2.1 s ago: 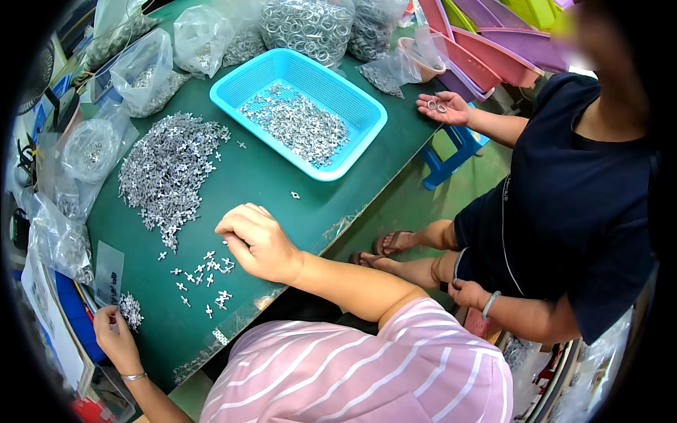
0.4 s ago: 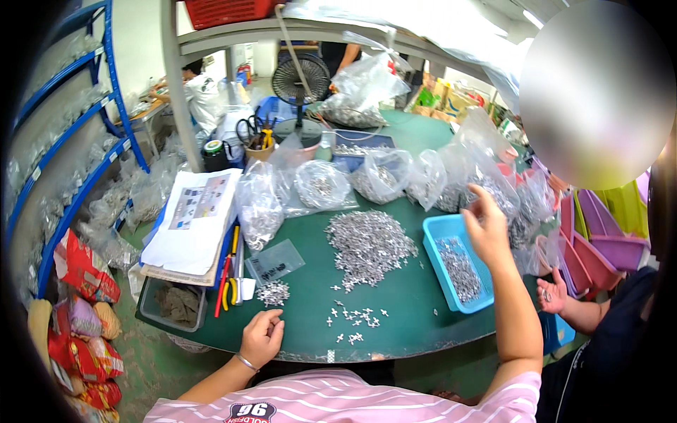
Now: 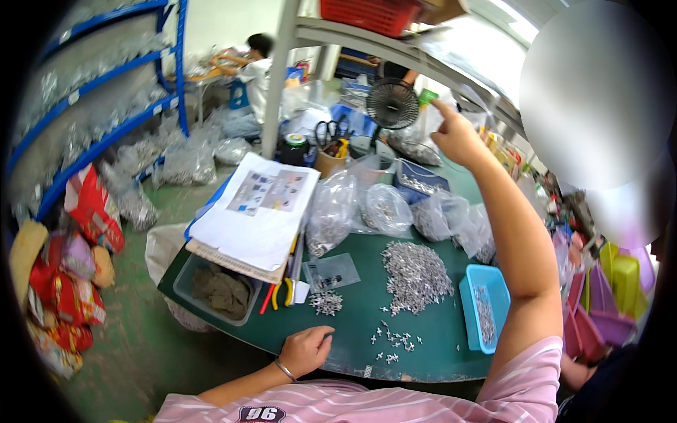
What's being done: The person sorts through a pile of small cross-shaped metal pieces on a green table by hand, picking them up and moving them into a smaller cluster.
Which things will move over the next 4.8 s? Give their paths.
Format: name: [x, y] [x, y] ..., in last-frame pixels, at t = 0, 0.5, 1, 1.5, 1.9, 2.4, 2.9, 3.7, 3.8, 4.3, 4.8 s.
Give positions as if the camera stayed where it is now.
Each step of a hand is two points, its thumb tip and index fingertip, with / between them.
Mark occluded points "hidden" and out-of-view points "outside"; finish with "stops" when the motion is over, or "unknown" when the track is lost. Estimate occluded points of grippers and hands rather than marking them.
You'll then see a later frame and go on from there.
left hand: [329, 339]/[331, 331] [334, 340]/[336, 333] [334, 340]/[331, 337] [330, 340]/[326, 337] [324, 337]/[320, 335] [315, 334]/[312, 332] [308, 329]/[303, 328] [309, 333]/[306, 333] [309, 333]/[306, 333] [321, 336]/[318, 335] [325, 334]/[322, 333]
right hand: [434, 134]/[432, 99] [411, 128]/[399, 93] [352, 335]/[313, 311] [277, 422]/[211, 413] [379, 127]/[388, 111] [312, 204]/[308, 141] outside [444, 351]/[445, 348] stops

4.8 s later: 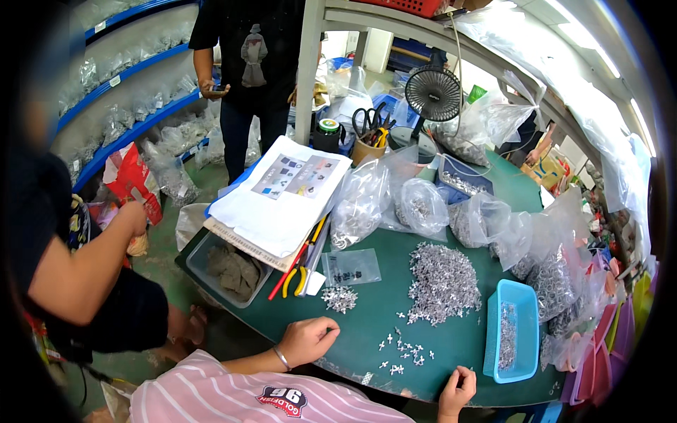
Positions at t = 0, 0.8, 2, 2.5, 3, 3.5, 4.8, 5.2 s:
small silver metal cross: hidden hidden [387, 361] [387, 361] [384, 361] [382, 360] [375, 369] [375, 369]
small silver metal cross: hidden hidden [396, 364] [396, 364] [396, 364] [391, 363] [384, 373] [384, 373]
left hand: [337, 331]/[334, 329] [339, 330]/[336, 327] [330, 331]/[329, 329] [374, 351]/[380, 347] [373, 366]/[382, 361] [371, 361]/[379, 355] [374, 346]/[379, 343] [373, 365]/[379, 362]
right hand: [458, 372]/[458, 371] [460, 369]/[460, 366] [459, 370]/[461, 366] [417, 370]/[419, 365] [394, 372]/[399, 366] [388, 374]/[393, 368] [405, 375]/[409, 370] [392, 374]/[395, 367]

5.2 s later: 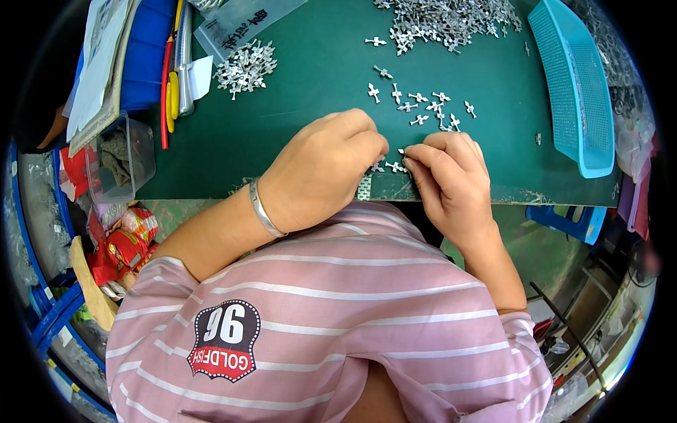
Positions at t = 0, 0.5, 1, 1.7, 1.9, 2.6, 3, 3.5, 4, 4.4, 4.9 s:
small silver metal cross: [383, 72] [383, 72] [383, 72] [383, 72] [383, 72] [393, 99] [395, 102] hidden hidden hidden hidden
small silver metal cross: [373, 92] [373, 92] [373, 92] [373, 92] [373, 92] [368, 111] [365, 116] hidden hidden hidden hidden
small silver metal cross: [419, 119] [415, 132] [416, 164] hidden hidden hidden hidden hidden hidden hidden hidden
small silver metal cross: [406, 107] [404, 116] [402, 125] hidden hidden hidden hidden hidden hidden hidden hidden
small silver metal cross: [397, 93] [397, 93] [397, 93] [397, 115] hidden hidden hidden hidden hidden hidden hidden
small silver metal cross: [418, 97] [418, 97] [418, 97] [413, 119] [400, 140] [400, 140] [400, 140] [400, 140] hidden hidden hidden
left hand: [370, 158]/[378, 151] [396, 114]/[399, 109] [387, 130]/[388, 122] [381, 113]/[386, 109] [360, 144]/[367, 140] [359, 112]/[367, 103] [355, 113]/[361, 102] [361, 141]/[371, 134] [400, 110]/[410, 102] [394, 119]/[401, 112] [365, 130]/[376, 125]
right hand: [412, 165]/[413, 152] [424, 136]/[426, 129] [426, 164]/[429, 161] [422, 127]/[425, 123] [420, 120]/[420, 114] [413, 105]/[409, 97] [415, 109]/[412, 101] [444, 142]/[446, 138] [450, 128]/[452, 120] [437, 131]/[442, 124] [422, 154]/[424, 144]

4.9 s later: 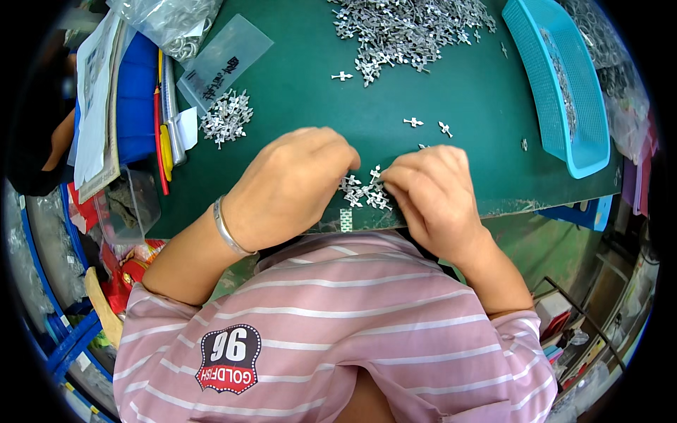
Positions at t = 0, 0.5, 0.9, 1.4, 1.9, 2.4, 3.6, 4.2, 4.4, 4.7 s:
small silver metal cross: [445, 129] [445, 129] [445, 129] [445, 129] [413, 151] [399, 176] stops
small silver metal cross: [413, 122] [390, 143] [370, 162] [362, 176] hidden hidden hidden hidden hidden hidden
small silver metal cross: [422, 147] [422, 147] [422, 147] [387, 181] hidden hidden hidden hidden hidden hidden
left hand: [340, 165]/[349, 161] [395, 129]/[403, 124] [354, 164]/[359, 158] [350, 181]/[354, 172] [340, 87]/[343, 78] [352, 130]/[355, 123] [348, 119]/[360, 106] [343, 121]/[349, 111] [349, 126]/[353, 116] [339, 128]/[345, 122]
right hand: [400, 180]/[399, 172] [431, 163]/[433, 156] [415, 183]/[416, 175] [394, 194]/[395, 184] [424, 155]/[424, 150] [400, 114]/[376, 92] [408, 96]/[401, 84] [402, 116]/[399, 103] [399, 113]/[393, 105] [412, 106]/[408, 100]

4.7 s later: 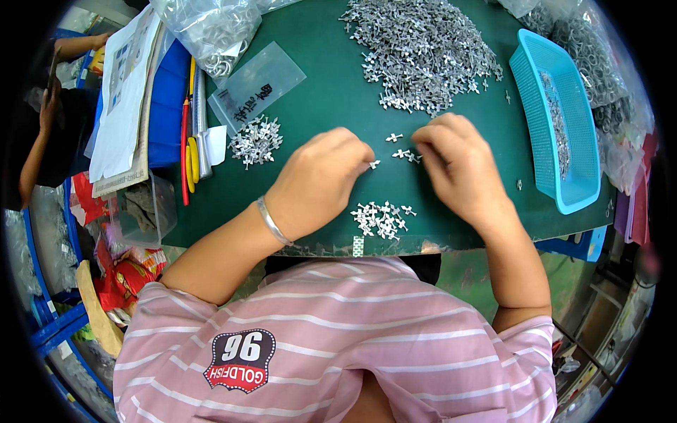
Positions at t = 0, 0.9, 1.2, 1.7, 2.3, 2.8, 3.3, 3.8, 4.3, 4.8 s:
small silver metal cross: [394, 137] [394, 137] [394, 137] [394, 137] [394, 137] [394, 137] [387, 159] hidden hidden hidden
small silver metal cross: hidden hidden hidden hidden [416, 163] [416, 163] [416, 163] [424, 175] [426, 181] hidden
left hand: [359, 163]/[366, 158] [361, 160]/[365, 155] [366, 166]/[369, 159] [371, 158]/[375, 161] [379, 160]/[388, 149] [365, 140]/[372, 134] [374, 159]/[376, 153] [368, 186]/[374, 182] [425, 146]/[434, 139] [375, 140]/[380, 132]
right hand: [425, 149]/[422, 143] [407, 162]/[409, 160] [429, 155]/[430, 152] [404, 170]/[406, 168] [434, 159]/[434, 153] [425, 168]/[425, 163] [446, 157]/[444, 156] [432, 181]/[431, 171] [433, 188]/[429, 182] [431, 191]/[432, 185]

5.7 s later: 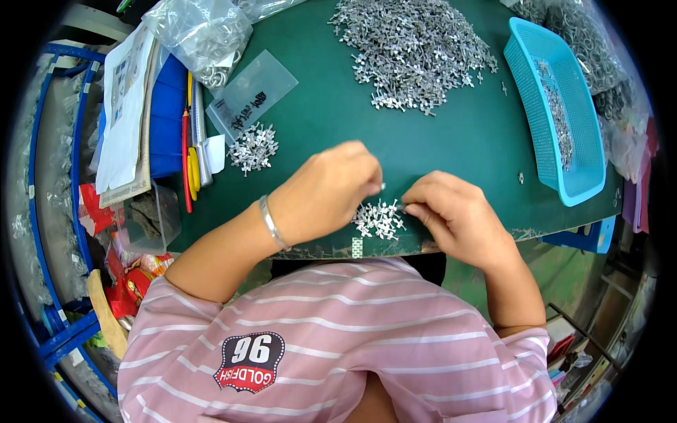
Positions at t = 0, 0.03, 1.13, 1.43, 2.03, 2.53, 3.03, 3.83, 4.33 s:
small silver metal cross: hidden hidden hidden hidden [426, 136] [432, 151] [424, 165] stops
small silver metal cross: hidden hidden hidden hidden [374, 141] [381, 146] [387, 150] stops
left hand: [370, 187]/[372, 182] [370, 191]/[372, 185] [363, 140]/[368, 128] [389, 137]/[395, 125] [373, 129]/[375, 122] [386, 138]/[389, 132] [368, 150]/[372, 143] [371, 143]/[376, 132] [376, 136]/[379, 132]
right hand: [418, 212]/[411, 200] [419, 203]/[410, 189] [418, 138]/[416, 133] [432, 136]/[429, 129] [438, 149]/[437, 143] [446, 152]/[445, 143] [439, 155]/[439, 146] [419, 130]/[417, 126] [445, 131]/[443, 126]

